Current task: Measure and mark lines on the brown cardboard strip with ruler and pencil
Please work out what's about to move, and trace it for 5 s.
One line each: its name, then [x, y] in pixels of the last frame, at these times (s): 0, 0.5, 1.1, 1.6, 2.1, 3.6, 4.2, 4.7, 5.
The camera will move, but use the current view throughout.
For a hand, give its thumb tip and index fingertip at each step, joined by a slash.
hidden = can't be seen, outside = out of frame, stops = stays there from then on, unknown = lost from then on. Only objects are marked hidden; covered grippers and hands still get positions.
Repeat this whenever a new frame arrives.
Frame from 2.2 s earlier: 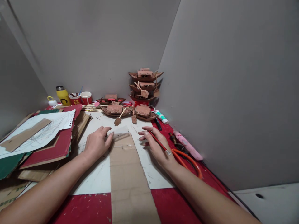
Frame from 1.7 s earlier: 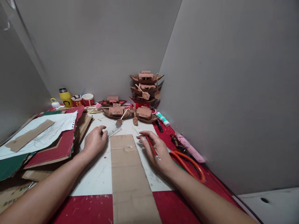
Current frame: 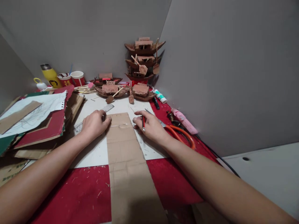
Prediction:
brown cardboard strip: [126, 153] [119, 151] [127, 149] [124, 142] [131, 139] [136, 127] [136, 127] [127, 135] [128, 134]
red pencil: [143, 123] [144, 121] [165, 114] [156, 125] [164, 116] [175, 118] [174, 119] [165, 123] [164, 124]
left hand: [109, 119]/[106, 118] [112, 116]/[110, 110] [129, 127]/[131, 121] [120, 118]/[120, 115] [128, 128]/[128, 122] [130, 131]/[131, 131] [129, 131]/[131, 131] [123, 126]/[129, 122] [125, 126]/[128, 121]
right hand: [134, 119]/[132, 115] [132, 117]/[132, 114] [142, 106]/[141, 109] [133, 116]/[127, 118] [143, 106]/[134, 105] [152, 100]/[144, 100] [152, 100]/[143, 100] [142, 109]/[132, 107] [140, 111]/[132, 108]

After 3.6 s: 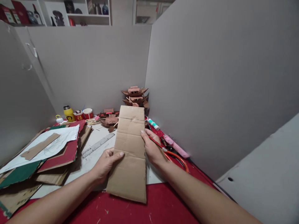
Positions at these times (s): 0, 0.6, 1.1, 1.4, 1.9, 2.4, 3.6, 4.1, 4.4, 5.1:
brown cardboard strip: [129, 149] [130, 150] [122, 155] [124, 155] [126, 152] [124, 154] [124, 152] [126, 152] [128, 147] [128, 147]
red pencil: [157, 143] [157, 143] [150, 147] [150, 148] [154, 146] [155, 148] [156, 146] [157, 146] stops
left hand: [125, 153]/[127, 154] [124, 153]/[127, 154] [120, 148]/[125, 146] [121, 149]/[125, 146] [119, 145]/[123, 147] [113, 142]/[118, 142] [112, 140]/[119, 142] [113, 141]/[119, 144] [115, 142]/[119, 145] [123, 148]/[124, 146]
right hand: [140, 130]/[135, 129] [139, 130]/[135, 130] [132, 137]/[127, 135] [132, 138]/[128, 136] [135, 135]/[130, 135] [136, 133]/[129, 136] [136, 134]/[129, 137] [138, 133]/[132, 136] [141, 131]/[135, 134] [140, 132]/[134, 135]

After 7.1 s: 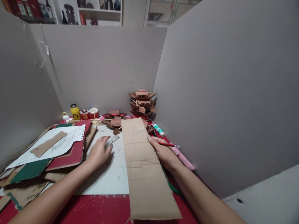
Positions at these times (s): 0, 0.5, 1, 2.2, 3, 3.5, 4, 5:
brown cardboard strip: [143, 160] [141, 174] [139, 174] [137, 166] [126, 172] [124, 179] [120, 174] [120, 174]
clear plastic ruler: [106, 144] [105, 149] [104, 150] [103, 157] [109, 160] [112, 166] hidden hidden
red pencil: [167, 144] [155, 149] [150, 151] [152, 149] [144, 156] [142, 167] [133, 173] [134, 177]
left hand: [111, 146]/[111, 138] [107, 149]/[106, 145] [106, 150]/[104, 149] [105, 159]/[107, 154] [111, 150]/[114, 149] [114, 153]/[113, 141] unknown
right hand: [147, 138]/[143, 142] [140, 149]/[145, 156] [138, 151]/[146, 158] [140, 149]/[148, 155] [131, 155]/[136, 161] [132, 161]/[137, 166] [127, 171]/[125, 165] [128, 171]/[127, 169]

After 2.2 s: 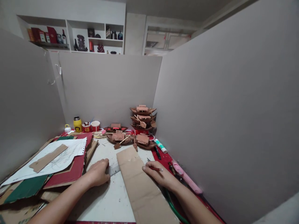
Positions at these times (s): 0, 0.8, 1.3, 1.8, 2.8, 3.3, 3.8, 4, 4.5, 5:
brown cardboard strip: [139, 187] [128, 194] [125, 204] [121, 202] stops
clear plastic ruler: [104, 174] [109, 178] [112, 184] hidden hidden [112, 183] stops
red pencil: [155, 168] [147, 176] [145, 188] [135, 195] [136, 200] [137, 200] [137, 198] stops
left hand: [106, 176]/[108, 171] [113, 166]/[115, 166] [115, 170]/[114, 157] unknown
right hand: [143, 167]/[151, 174] [134, 173]/[138, 180] [134, 180]/[140, 187] [129, 192]/[127, 185] [130, 192]/[128, 190] stops

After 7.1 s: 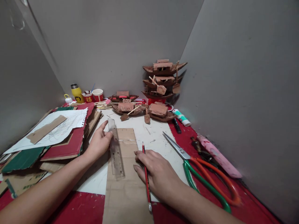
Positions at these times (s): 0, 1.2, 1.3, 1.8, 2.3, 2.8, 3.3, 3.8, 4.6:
brown cardboard strip: [126, 174] [126, 174] [126, 174] [126, 174] [126, 174] [125, 171] [135, 175] [135, 173] [135, 176]
clear plastic ruler: [115, 147] [111, 144] [112, 145] [114, 132] [113, 134] [114, 135] [114, 136] [119, 138] [120, 138]
red pencil: [146, 175] [147, 164] [148, 164] [149, 164] [149, 164] [114, 208] [124, 215] [123, 211] [120, 202]
left hand: [114, 132]/[107, 121] [115, 131]/[113, 128] [117, 131]/[115, 127] [118, 131]/[125, 125] [117, 133]/[125, 128] [117, 132]/[124, 127] [118, 133]/[125, 128] [126, 136]/[133, 132] [128, 136]/[135, 133]
right hand: [138, 166]/[136, 164] [142, 158]/[139, 151] [142, 157]/[139, 151] [142, 156]/[140, 150] [141, 157]/[139, 150] outside/[99, 212] outside/[111, 222] outside/[112, 219] outside/[115, 220]

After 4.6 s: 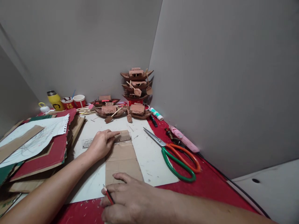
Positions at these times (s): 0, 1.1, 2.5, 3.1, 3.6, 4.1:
red pencil: [112, 200] [148, 140] [143, 143] [142, 143] [142, 143] [145, 143]
left hand: [114, 137]/[121, 133] [114, 138]/[121, 135] [114, 138]/[121, 135] [114, 138]/[121, 135] [114, 138]/[121, 135] [107, 136]/[115, 131]
right hand: [116, 223]/[109, 221] [133, 135]/[129, 138] [129, 142]/[129, 144] [128, 143]/[129, 144] [128, 142]/[129, 144] [130, 141]/[130, 141]

